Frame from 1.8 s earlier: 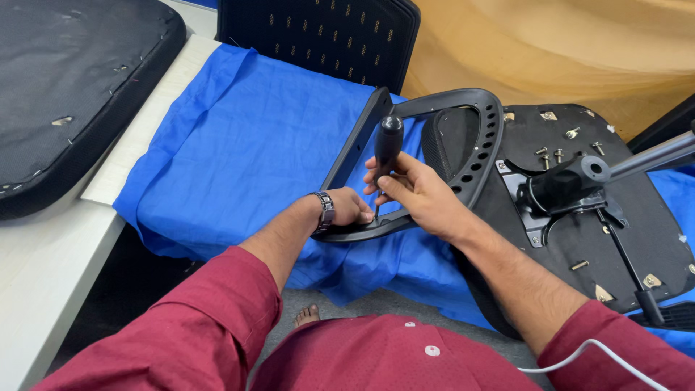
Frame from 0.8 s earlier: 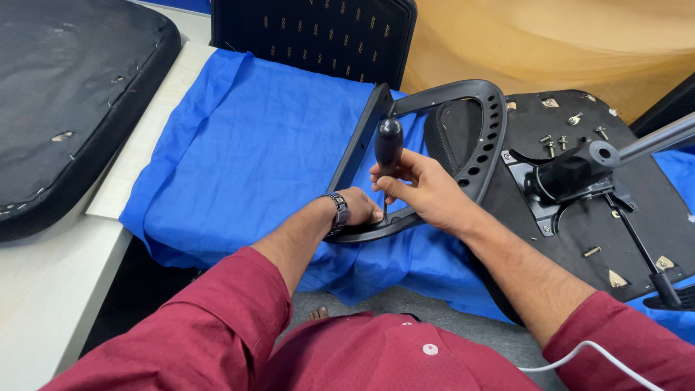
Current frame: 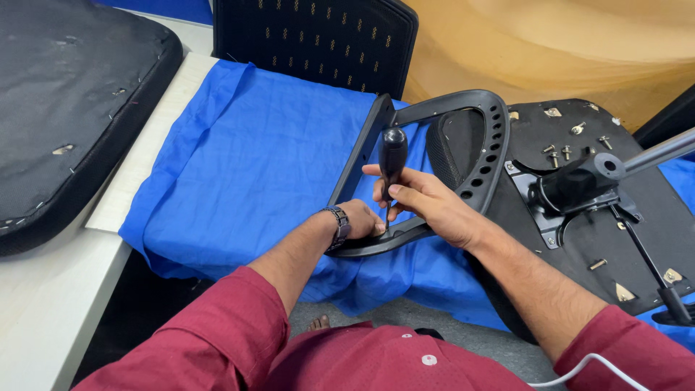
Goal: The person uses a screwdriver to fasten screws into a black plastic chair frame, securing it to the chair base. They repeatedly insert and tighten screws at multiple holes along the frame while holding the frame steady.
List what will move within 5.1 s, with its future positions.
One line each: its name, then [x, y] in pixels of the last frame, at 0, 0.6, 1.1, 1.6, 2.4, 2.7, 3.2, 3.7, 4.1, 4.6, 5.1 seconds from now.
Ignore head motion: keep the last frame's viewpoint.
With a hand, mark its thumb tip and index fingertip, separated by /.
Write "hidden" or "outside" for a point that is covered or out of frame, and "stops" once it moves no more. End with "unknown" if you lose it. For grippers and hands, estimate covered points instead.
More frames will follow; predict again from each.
black-handled screwdriver: [391, 171] [392, 174] [385, 170] [391, 164] [382, 176] [390, 167] [390, 167] [402, 162] [408, 167] [403, 164] [400, 164]
right hand: [387, 190]/[367, 177] [387, 197]/[369, 179] [385, 189]/[364, 176] [386, 187]/[374, 168] [377, 196]/[370, 179] [382, 190]/[370, 175] [390, 186]/[372, 173] [396, 185]/[385, 160] [390, 189]/[389, 164] [391, 190]/[389, 170] [382, 192]/[378, 163]

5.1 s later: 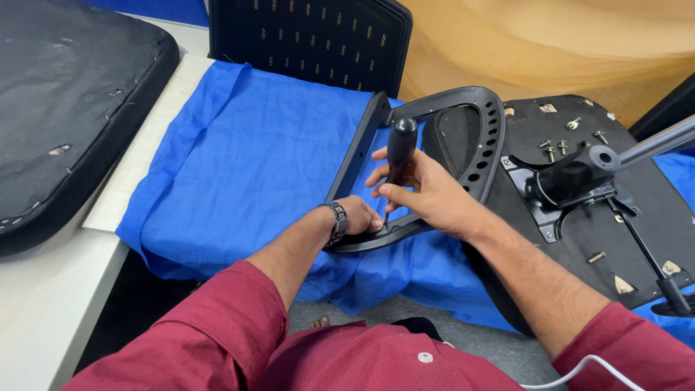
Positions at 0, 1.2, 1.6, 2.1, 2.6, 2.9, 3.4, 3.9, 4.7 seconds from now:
black-handled screwdriver: [397, 162] [367, 176] [386, 174] [388, 167] [400, 164] [392, 166] [410, 158] [402, 165] [408, 158]
black plastic armrest frame with holes: [474, 185] [464, 196] [473, 183] stops
right hand: [380, 190]/[376, 161] [360, 201]/[370, 182] [381, 194]/[374, 176] [379, 192]/[376, 167] [387, 188]/[391, 168] [382, 193]/[382, 167] [390, 185]/[396, 163] [391, 192]/[389, 179] [397, 182]/[392, 170]

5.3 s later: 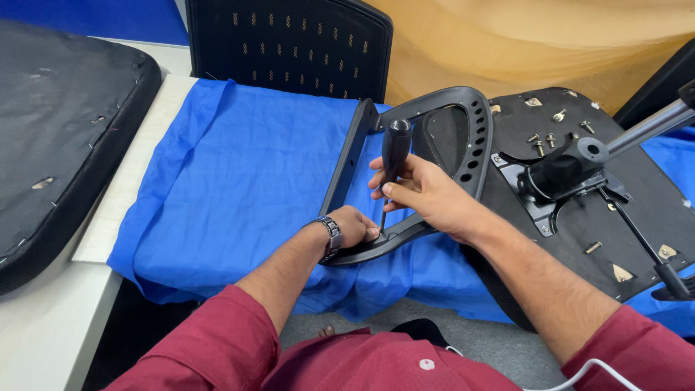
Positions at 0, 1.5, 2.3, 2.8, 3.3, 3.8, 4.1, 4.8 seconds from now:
black-handled screwdriver: [392, 164] [382, 181] [382, 176] [372, 186] [373, 175] [380, 172] [417, 155] [483, 137]
black plastic armrest frame with holes: [466, 186] [465, 186] [466, 185] [464, 186] [463, 184] [466, 184] [470, 170] [455, 190]
right hand: [382, 190]/[375, 167] [372, 204]/[373, 183] [380, 199]/[370, 183] [371, 206]/[366, 187] [367, 199]/[375, 182] [375, 192]/[386, 178] [404, 168]/[408, 157] [467, 143]/[470, 132]

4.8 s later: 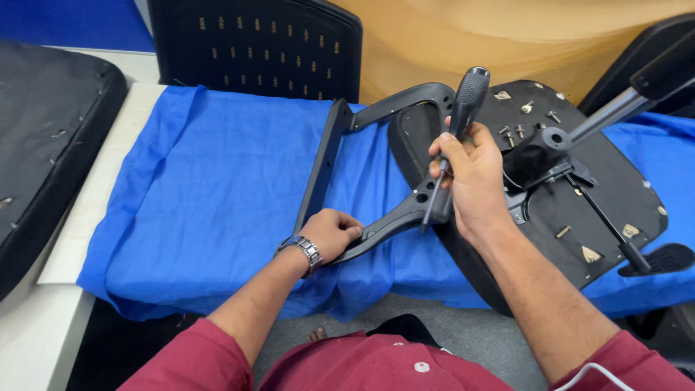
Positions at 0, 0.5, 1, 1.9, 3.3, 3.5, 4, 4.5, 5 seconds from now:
black-handled screwdriver: [455, 135] [533, 214] [512, 209] [300, 213] [289, 219] [290, 220] [283, 165] [284, 182] [284, 182]
black plastic armrest frame with holes: [432, 187] [435, 193] [426, 196] [447, 183] [435, 188] [436, 189] [434, 189] [425, 202] [425, 203]
left hand: [358, 229]/[361, 228] [321, 215]/[326, 198] [309, 221]/[296, 229] [266, 232]/[285, 235] [258, 240]/[284, 242] stops
right hand: [440, 140]/[443, 130] [516, 222]/[522, 222] [493, 213]/[500, 216] [301, 237]/[300, 232] [292, 246]/[297, 243] [287, 250]/[295, 241] [278, 187]/[272, 176] [275, 203]/[270, 194] [274, 203]/[271, 194]

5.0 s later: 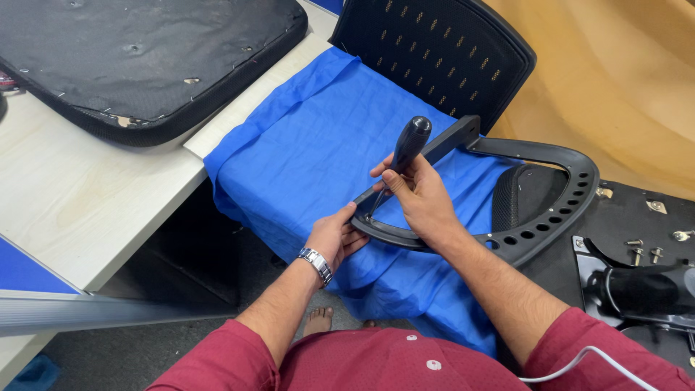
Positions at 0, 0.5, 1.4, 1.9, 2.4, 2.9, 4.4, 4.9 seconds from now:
black-handled screwdriver: [400, 161] [384, 165] [374, 163] [370, 164] [375, 171] [380, 175] [370, 165] [362, 169]
black plastic armrest frame with holes: [511, 242] [511, 242] [528, 238] stops
right hand: [384, 173]/[384, 166] [369, 184]/[372, 167] [363, 180]/[364, 165] [367, 185]/[359, 167] [366, 190]/[362, 170] [363, 194]/[368, 173] [359, 191]/[358, 168] [355, 192]/[348, 169]

